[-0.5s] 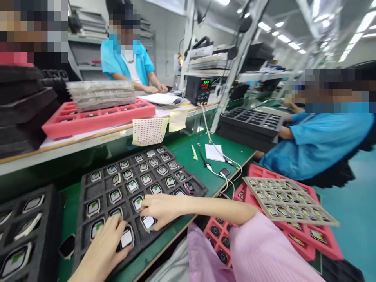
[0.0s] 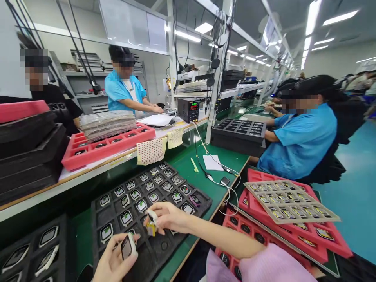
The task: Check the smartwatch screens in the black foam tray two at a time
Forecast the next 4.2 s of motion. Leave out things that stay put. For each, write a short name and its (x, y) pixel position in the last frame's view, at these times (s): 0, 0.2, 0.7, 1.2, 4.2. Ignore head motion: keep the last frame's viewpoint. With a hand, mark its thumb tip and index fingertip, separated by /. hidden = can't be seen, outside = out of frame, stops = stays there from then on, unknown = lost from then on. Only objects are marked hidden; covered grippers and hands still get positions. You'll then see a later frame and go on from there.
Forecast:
silver smartwatch: (128, 247) (133, 232) (147, 203) (142, 204) (150, 225)
silver smartwatch: (152, 217) (157, 213) (164, 188) (159, 189) (184, 185)
left hand: (135, 243)/(129, 234) (142, 235)/(136, 224) (155, 208)/(148, 189) (145, 197)/(145, 186) (161, 222)/(148, 201)
right hand: (155, 225)/(148, 215) (161, 222)/(155, 208) (166, 190)/(160, 179) (161, 182)/(154, 181) (188, 198)/(179, 172)

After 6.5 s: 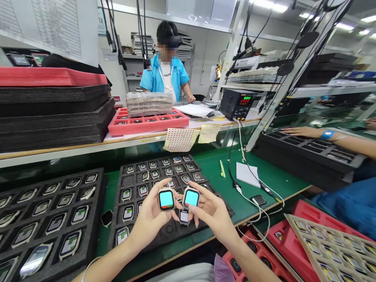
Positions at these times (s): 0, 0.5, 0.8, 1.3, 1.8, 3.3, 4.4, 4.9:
silver smartwatch: (166, 199) (155, 217) (143, 225) (142, 219) (146, 224) (146, 233) hidden hidden
silver smartwatch: (192, 197) (168, 211) (158, 218) (167, 223) stops
silver smartwatch: (201, 209) (201, 209) (201, 209) (201, 209) (201, 209) (201, 209) (219, 203) (215, 205)
left hand: (176, 206)/(171, 179) (168, 231)/(159, 194) (152, 231)/(146, 206) (152, 222)/(148, 206) (148, 230)/(147, 205) (146, 232)/(146, 216) unknown
right hand: (190, 204)/(187, 180) (158, 219)/(155, 201) (157, 228)/(153, 211) (172, 218)/(164, 202) (199, 212)/(194, 205) (206, 212)/(199, 201) (230, 226)/(211, 196) (220, 221)/(208, 196)

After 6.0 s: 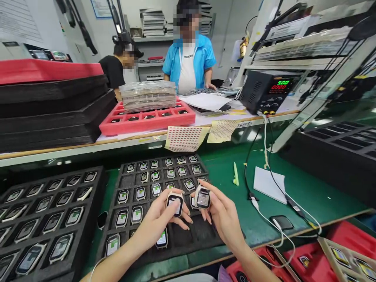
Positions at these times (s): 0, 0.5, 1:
silver smartwatch: (175, 204) (171, 211) (164, 222)
left hand: (181, 199)/(186, 193) (172, 212)/(178, 193) (171, 222)/(174, 201)
right hand: (208, 191)/(199, 180) (201, 199)/(196, 184) unknown

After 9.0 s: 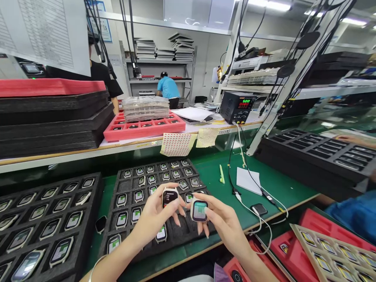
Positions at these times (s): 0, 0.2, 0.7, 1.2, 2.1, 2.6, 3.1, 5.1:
silver smartwatch: (170, 198) (171, 198) (170, 199) (174, 201) (182, 228) stops
silver smartwatch: (199, 210) (201, 210) (202, 212) (203, 210) (195, 221) stops
purple smartwatch: (209, 213) (209, 213) (209, 213) (209, 213) (209, 213) (218, 217) (208, 203) hidden
left hand: (181, 198)/(181, 185) (184, 203)/(180, 182) (180, 196)/(181, 185) (187, 209)/(180, 182) (186, 232)/(184, 214) unknown
right hand: (204, 206)/(194, 193) (205, 210)/(195, 193) (206, 212)/(196, 194) (203, 216)/(198, 191) (210, 224)/(202, 210) (222, 230)/(216, 212) (207, 211)/(209, 197) unknown

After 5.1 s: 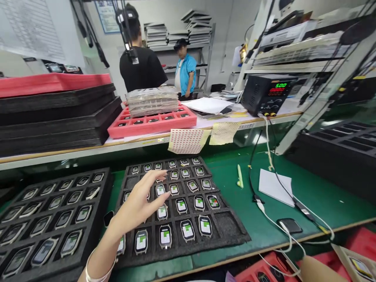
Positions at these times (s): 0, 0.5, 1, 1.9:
left hand: (165, 191)/(168, 173) (152, 185)/(152, 165) (157, 190)/(157, 171) (163, 197)/(164, 177)

